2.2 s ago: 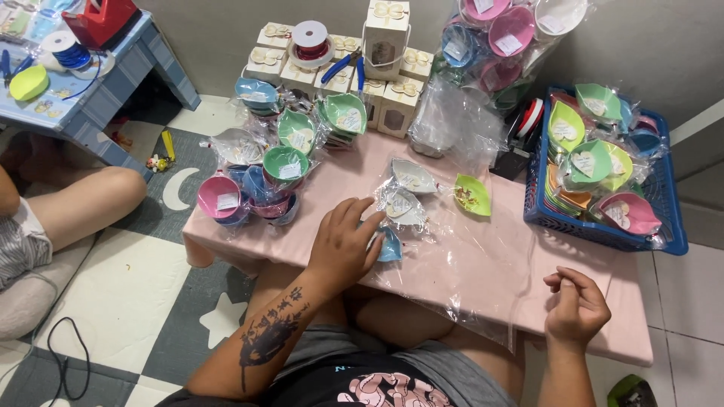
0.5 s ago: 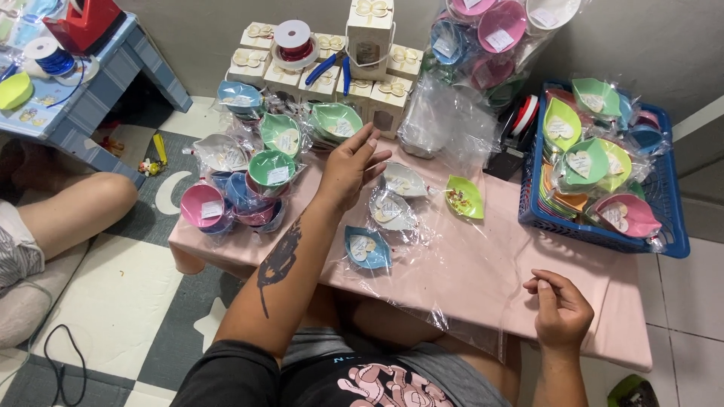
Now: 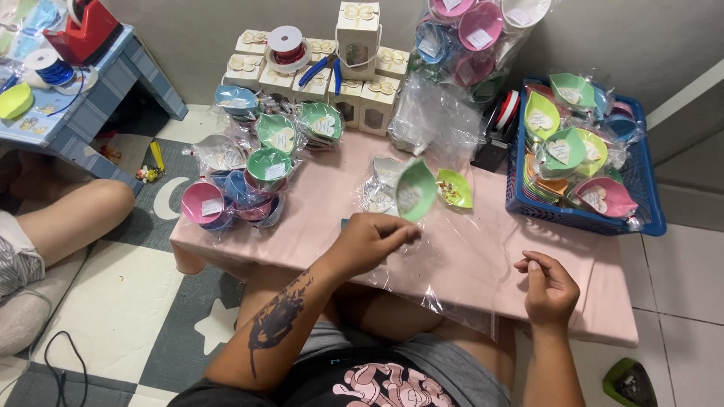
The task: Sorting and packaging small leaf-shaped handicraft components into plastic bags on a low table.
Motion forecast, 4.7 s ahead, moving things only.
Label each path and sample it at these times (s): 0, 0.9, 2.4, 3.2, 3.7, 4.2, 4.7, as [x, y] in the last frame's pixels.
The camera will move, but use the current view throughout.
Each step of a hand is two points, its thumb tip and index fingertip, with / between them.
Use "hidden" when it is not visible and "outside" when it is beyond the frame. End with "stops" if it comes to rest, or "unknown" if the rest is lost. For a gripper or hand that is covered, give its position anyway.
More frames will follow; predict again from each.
wrapped green leaf dish: [415, 190] [546, 303] [408, 254] [389, 240] [375, 230] [367, 237] [362, 239]
left hand: [416, 233]/[419, 235] [441, 283]/[454, 274] [344, 225]/[349, 205] [342, 222]/[347, 203] [344, 221]/[348, 203] [356, 236]/[354, 209] [344, 220]/[339, 185]
right hand: [534, 263]/[525, 255] [574, 308]/[570, 291] [441, 266]/[432, 249] [433, 260]/[417, 249] [409, 255]/[397, 243] [429, 272]/[406, 262] [380, 257]/[378, 243]

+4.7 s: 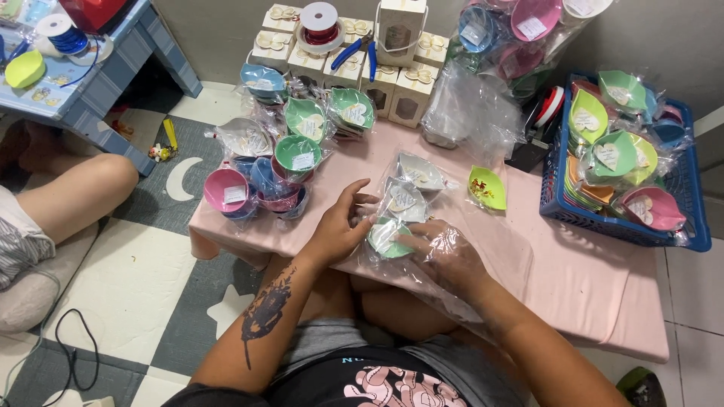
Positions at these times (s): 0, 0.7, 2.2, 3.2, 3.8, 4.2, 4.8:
large clear plastic bag: [447, 243] [445, 238] [442, 238] [431, 255] stops
left hand: [372, 217]/[368, 180] [387, 185]/[385, 166] [407, 179]/[400, 145] [382, 185]/[380, 153] [368, 221]/[377, 203] [349, 229]/[360, 220] [350, 229]/[358, 222]
right hand: [407, 257]/[405, 242] [423, 236]/[430, 198] [428, 226]/[424, 193] [562, 284]/[547, 272] [531, 226]/[522, 211] [363, 144]/[359, 105] [341, 134]/[345, 112]

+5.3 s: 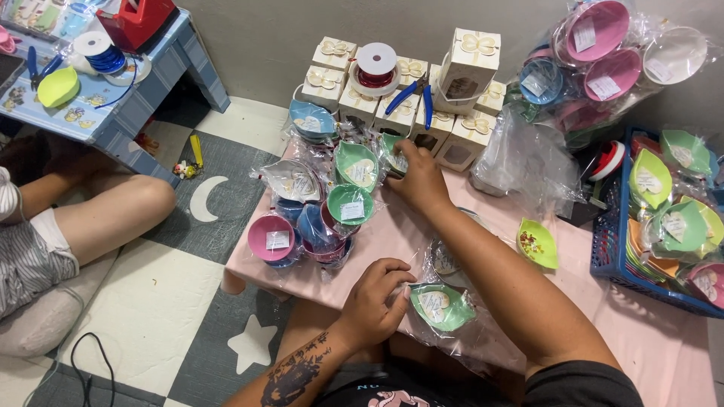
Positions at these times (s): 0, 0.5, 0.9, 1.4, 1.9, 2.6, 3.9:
wrapped green leaf dish: [395, 154] [393, 154] [406, 155] [458, 174] [511, 260] [659, 385] [675, 356]
stack of wrapped leaf dishes: [393, 159] [392, 160] [399, 161] [443, 174] [482, 248] [622, 347] [653, 330]
left hand: [406, 290]/[412, 280] [406, 290]/[412, 280] [406, 290]/[412, 279] [407, 288]/[414, 279] [475, 311]/[431, 244] [630, 394]/[642, 310] outside/[576, 392]
right hand: [388, 181]/[393, 155] [385, 182]/[397, 161] [406, 183]/[414, 161] [450, 206]/[465, 181] [481, 287]/[505, 253] [622, 365]/[675, 327] [699, 350]/[723, 346]

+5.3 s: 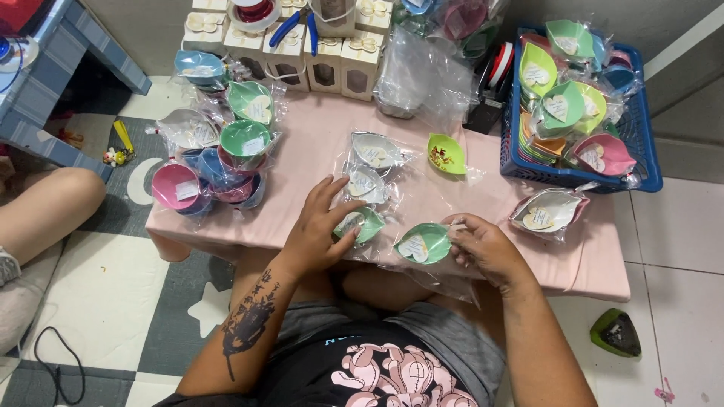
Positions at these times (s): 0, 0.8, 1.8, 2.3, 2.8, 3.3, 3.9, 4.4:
wrapped green leaf dish: [423, 243] [408, 241] [392, 248] stops
left hand: [358, 230]/[364, 205] [368, 244]/[369, 211] [377, 254]/[383, 219] [371, 236]/[372, 202] [350, 194]/[357, 173] [341, 192]/[353, 176] [351, 201]/[361, 182] [351, 200]/[362, 183]
right hand: [450, 233]/[446, 223] [438, 228]/[436, 228] [423, 244]/[421, 212] [455, 244]/[442, 229] [570, 214]/[592, 188] [559, 213]/[581, 194] [555, 216]/[568, 186] [575, 203]/[573, 192]

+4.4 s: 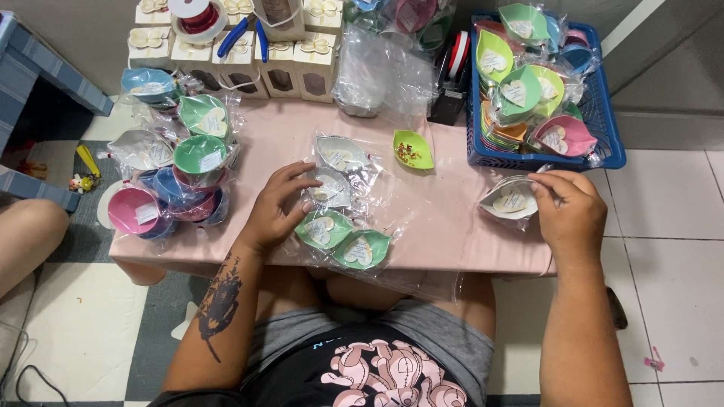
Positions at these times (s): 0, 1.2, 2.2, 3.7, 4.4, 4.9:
wrapped white leaf dish: [510, 200] [408, 201] [395, 197] [375, 211] stops
left hand: [311, 205]/[321, 185] [310, 207]/[320, 185] [311, 208]/[320, 186] [335, 225]/[333, 192] [371, 246]/[361, 193] [375, 230]/[367, 180]
right hand: [537, 185]/[534, 174] [440, 212]/[435, 195] [424, 194]/[413, 185] [395, 215]/[390, 192] [415, 218]/[404, 193] [534, 196]/[546, 169]

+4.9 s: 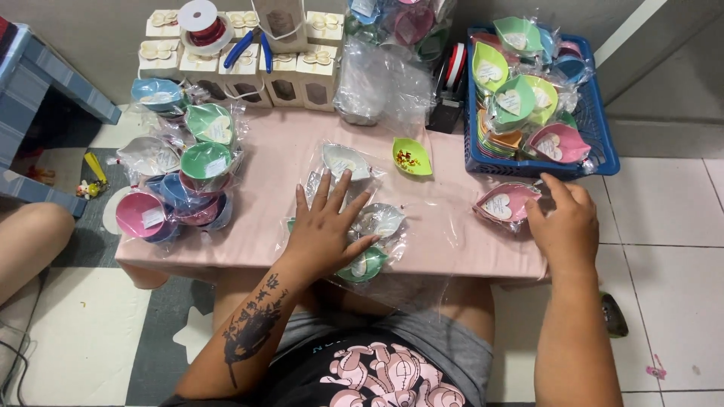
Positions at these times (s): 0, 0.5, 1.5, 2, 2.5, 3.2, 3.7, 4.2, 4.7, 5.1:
wrapped pink leaf dish: [506, 203] [507, 204] [445, 226] [417, 196] [404, 194] [420, 197] [421, 202] [402, 188] [393, 189] [393, 190]
large clear plastic bag: [379, 230] [379, 230] [379, 230] [379, 230] [379, 227] [398, 231] [395, 229] [388, 225] stops
left hand: [377, 236]/[369, 188] [372, 231]/[361, 188] [363, 231]/[359, 197] [364, 235]/[360, 202] [381, 223]/[380, 188] [439, 180]/[439, 182] [459, 183]/[461, 182] [398, 218]/[400, 182] [353, 229]/[348, 193] [351, 231]/[350, 194]
right hand: [531, 203]/[543, 177] [536, 197]/[539, 181] [474, 234]/[470, 217] [445, 208]/[447, 191] [446, 206]/[448, 187] [443, 216]/[453, 195] [434, 208]/[435, 197] [427, 203]/[426, 201] [420, 199]/[431, 206] [418, 201]/[426, 199]

